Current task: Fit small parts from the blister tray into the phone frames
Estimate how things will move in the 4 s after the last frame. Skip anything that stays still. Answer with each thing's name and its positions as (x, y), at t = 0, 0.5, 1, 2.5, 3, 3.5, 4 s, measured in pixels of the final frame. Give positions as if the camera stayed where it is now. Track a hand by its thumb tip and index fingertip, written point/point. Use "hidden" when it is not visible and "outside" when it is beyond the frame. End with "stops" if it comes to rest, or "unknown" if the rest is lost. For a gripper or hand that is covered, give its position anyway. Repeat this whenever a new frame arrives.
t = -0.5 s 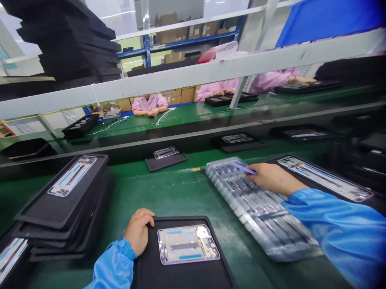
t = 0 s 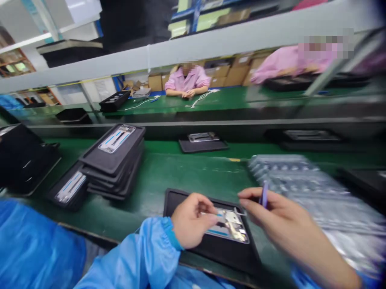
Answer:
purple plastic pry tool: (265, 195) (224, 213) (229, 286) (221, 226) (212, 226) stops
thin small cable part: (239, 213) (196, 217) (211, 239) hidden hidden hidden hidden
left hand: (221, 221)/(211, 208) (206, 223)/(195, 214) (218, 241)/(208, 228) (204, 231)/(206, 217) stops
right hand: (242, 197)/(241, 193) (208, 213)/(205, 209) (233, 258)/(209, 248) (223, 221)/(218, 219) (217, 220)/(216, 219) stops

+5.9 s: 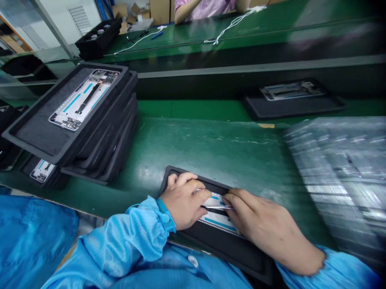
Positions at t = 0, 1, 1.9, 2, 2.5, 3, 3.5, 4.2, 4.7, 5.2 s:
purple plastic pry tool: (220, 207) (323, 211) (265, 212) (263, 215) (264, 215) (273, 213) (282, 210) (281, 213) hidden hidden
black tray with phone frame: (216, 219) (216, 219) (216, 219) (216, 219) (216, 219) (216, 219) (218, 220) (217, 217) (219, 214) (230, 183)
left hand: (207, 210)/(211, 195) (206, 210)/(211, 196) (205, 210)/(210, 198) (205, 210)/(210, 198) (204, 210)/(209, 198) (198, 197)/(200, 190) (167, 194)/(178, 187) (163, 197)/(177, 190) (163, 191)/(176, 180) (109, 213)/(110, 214)
right hand: (229, 202)/(224, 199) (279, 207)/(258, 196) (237, 202)/(232, 200) stops

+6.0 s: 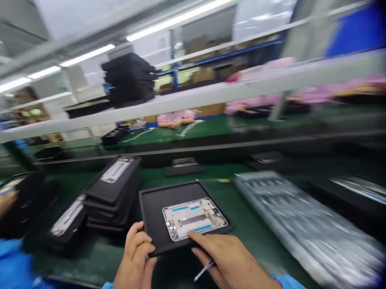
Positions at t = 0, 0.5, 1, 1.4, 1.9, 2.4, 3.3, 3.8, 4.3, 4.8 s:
purple plastic pry tool: (205, 269) (343, 209) (338, 199) (333, 191) (214, 231) (228, 269) (221, 254) (220, 253) (222, 258) (220, 253)
black tray with phone frame: (184, 217) (212, 247) (213, 252) (212, 248) stops
thin small cable part: hidden hidden hidden hidden (203, 253) (213, 262) hidden hidden hidden hidden
left hand: (145, 251)/(155, 246) (174, 259)/(183, 256) (175, 267)/(181, 261) (183, 251)/(187, 255) (207, 253)/(206, 253) (211, 260)/(213, 262) (209, 251)/(210, 238) stops
right hand: (199, 250)/(186, 236) (343, 199)/(356, 206) unknown

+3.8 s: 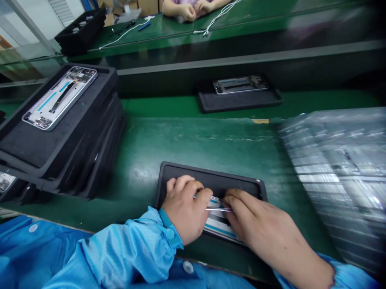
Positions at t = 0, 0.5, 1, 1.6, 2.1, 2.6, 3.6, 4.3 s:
purple plastic pry tool: (218, 210) (221, 216) (220, 212) (220, 214) (217, 210) (220, 218) (277, 211) (281, 215)
right hand: (227, 206)/(220, 198) (233, 213)/(222, 202) (228, 207)/(221, 199) (230, 211)/(223, 202) (228, 205)/(221, 200) (233, 215)/(223, 203) (245, 204)/(242, 205) (247, 207)/(241, 205)

